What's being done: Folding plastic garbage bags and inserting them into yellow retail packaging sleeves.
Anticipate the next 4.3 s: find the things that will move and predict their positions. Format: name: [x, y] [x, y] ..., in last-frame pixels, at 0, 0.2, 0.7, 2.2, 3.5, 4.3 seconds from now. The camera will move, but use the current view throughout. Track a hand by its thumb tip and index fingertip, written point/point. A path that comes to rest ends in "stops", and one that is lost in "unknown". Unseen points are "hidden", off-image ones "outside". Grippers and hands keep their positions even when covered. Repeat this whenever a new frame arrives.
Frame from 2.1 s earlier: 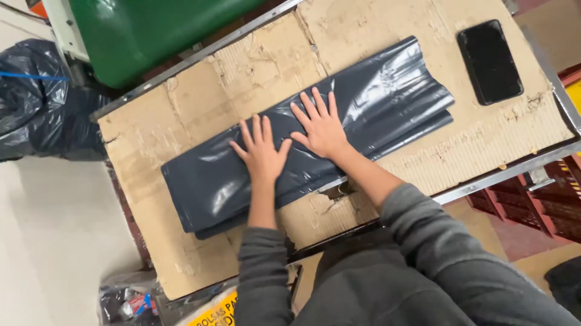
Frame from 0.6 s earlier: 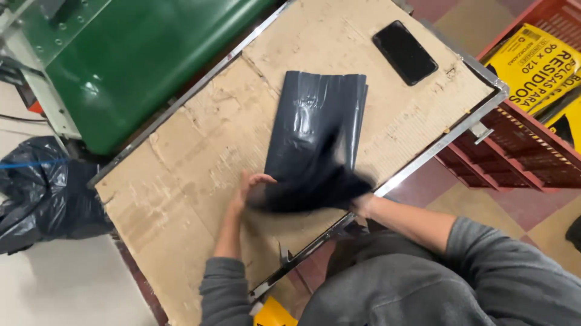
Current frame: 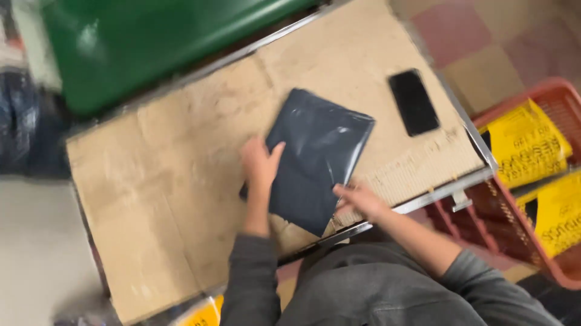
black plastic garbage bags: [310, 161] [319, 174] [314, 164] [253, 303] [257, 149] [313, 190]
yellow printed packaging sleeve: hidden outside outside outside [127, 242] [145, 204]
left hand: [283, 145]/[265, 148] [294, 151]/[276, 147] outside outside [206, 245]/[207, 245] [219, 228]/[203, 214]
right hand: [336, 187]/[334, 187] [361, 152]/[378, 142] [360, 139]/[362, 140] [262, 272]/[255, 266] [286, 167]/[286, 153] [358, 175]/[359, 172]

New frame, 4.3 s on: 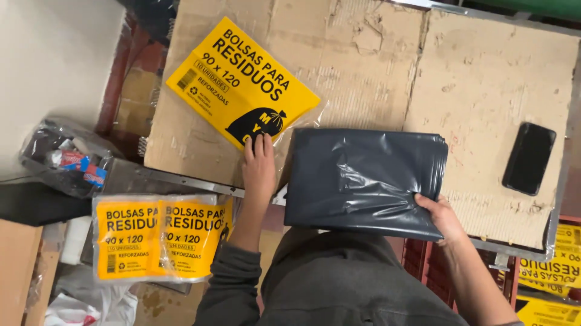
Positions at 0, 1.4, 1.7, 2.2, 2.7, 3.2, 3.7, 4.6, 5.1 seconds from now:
black plastic garbage bags: [365, 181] [281, 162] [278, 165] [284, 187] [283, 218] outside outside hidden hidden
yellow printed packaging sleeve: [243, 89] [214, 57] [216, 63] [242, 100] [261, 150] outside outside outside hidden
black plastic garbage bags: hidden [389, 70] [389, 70] [389, 70] [389, 70] [389, 70] [389, 70] [389, 70] [377, 51]
left hand: [269, 156]/[266, 134] [205, 141]/[202, 137] [208, 146]/[204, 137] [221, 182]/[220, 164] [220, 203]/[223, 189] outside outside [366, 255]/[369, 253] unknown
right hand: [418, 196]/[418, 194] [298, 86]/[298, 89] [292, 92]/[294, 95] [313, 133]/[317, 138] [333, 163]/[328, 165] outside outside [503, 179]/[516, 174] [450, 145]/[452, 131]

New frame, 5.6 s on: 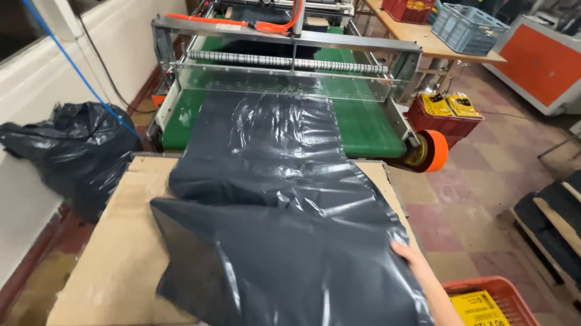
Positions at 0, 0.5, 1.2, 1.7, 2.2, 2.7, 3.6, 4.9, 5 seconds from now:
black plastic garbage bags: [277, 208] [276, 229] [280, 218] [275, 185] [269, 219] [268, 214] [267, 252] [262, 248] [262, 257]
left hand: [246, 315]/[251, 312] outside [146, 175]/[164, 176] [173, 236]/[167, 246] [202, 231]/[191, 220] [275, 168]/[276, 164] [189, 179]/[189, 174] [179, 270]/[172, 247] [193, 291]/[197, 264]
right hand: [391, 245]/[377, 239] outside [416, 189]/[396, 190] [370, 237]/[384, 247] [365, 231]/[376, 230] [336, 156]/[337, 154] [337, 184]/[336, 178] [321, 249]/[333, 231] [275, 277]/[279, 252]

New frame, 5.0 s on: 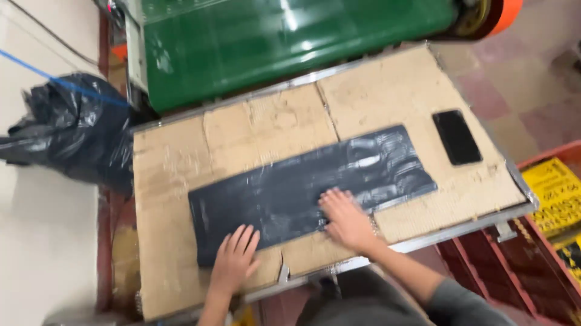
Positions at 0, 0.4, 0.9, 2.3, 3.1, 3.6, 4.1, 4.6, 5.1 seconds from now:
black plastic garbage bags: [309, 195] [335, 211] [355, 184] [294, 225] [283, 253] [309, 161] [294, 160] [264, 120] [359, 99]
yellow printed packaging sleeve: hidden hidden hidden outside outside [258, 215] [280, 177] [208, 152] [190, 190]
left hand: [256, 254]/[250, 230] [310, 230]/[308, 233] [303, 192]/[297, 194] outside outside [185, 254]/[158, 230] [297, 250]/[291, 232] [234, 231]/[232, 216] [252, 224]/[243, 227]
right hand: [333, 219]/[330, 194] [319, 274]/[314, 260] [362, 241]/[360, 239] [315, 203]/[307, 189] [292, 238]/[286, 231] [309, 191]/[300, 189] [341, 174]/[333, 173] [281, 130]/[274, 127] [389, 124]/[390, 109]

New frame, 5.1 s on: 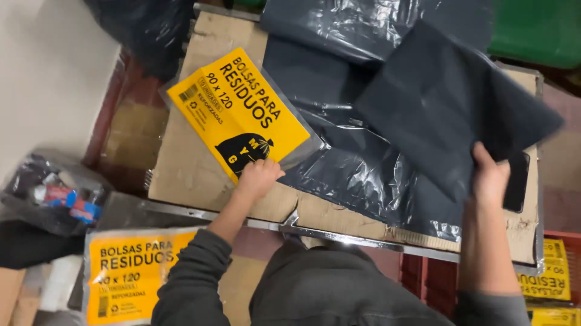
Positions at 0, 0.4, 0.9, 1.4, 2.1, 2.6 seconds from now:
black plastic garbage bags: [454, 109] [380, 194] [350, 214] [311, 179] [274, 195] [280, 215]
yellow printed packaging sleeve: [241, 113] [233, 119] [227, 122] [203, 115] [212, 99] [246, 140]
left hand: [280, 174]/[271, 171] [277, 173]/[269, 172] [271, 166]/[264, 168] [234, 185]/[228, 185] [213, 178]/[207, 168] [232, 228]/[230, 211]
right hand: [472, 146]/[478, 133] [428, 216]/[424, 218] [399, 215]/[393, 211] [345, 206]/[340, 202] [290, 122]/[290, 130] [321, 183]/[326, 189]

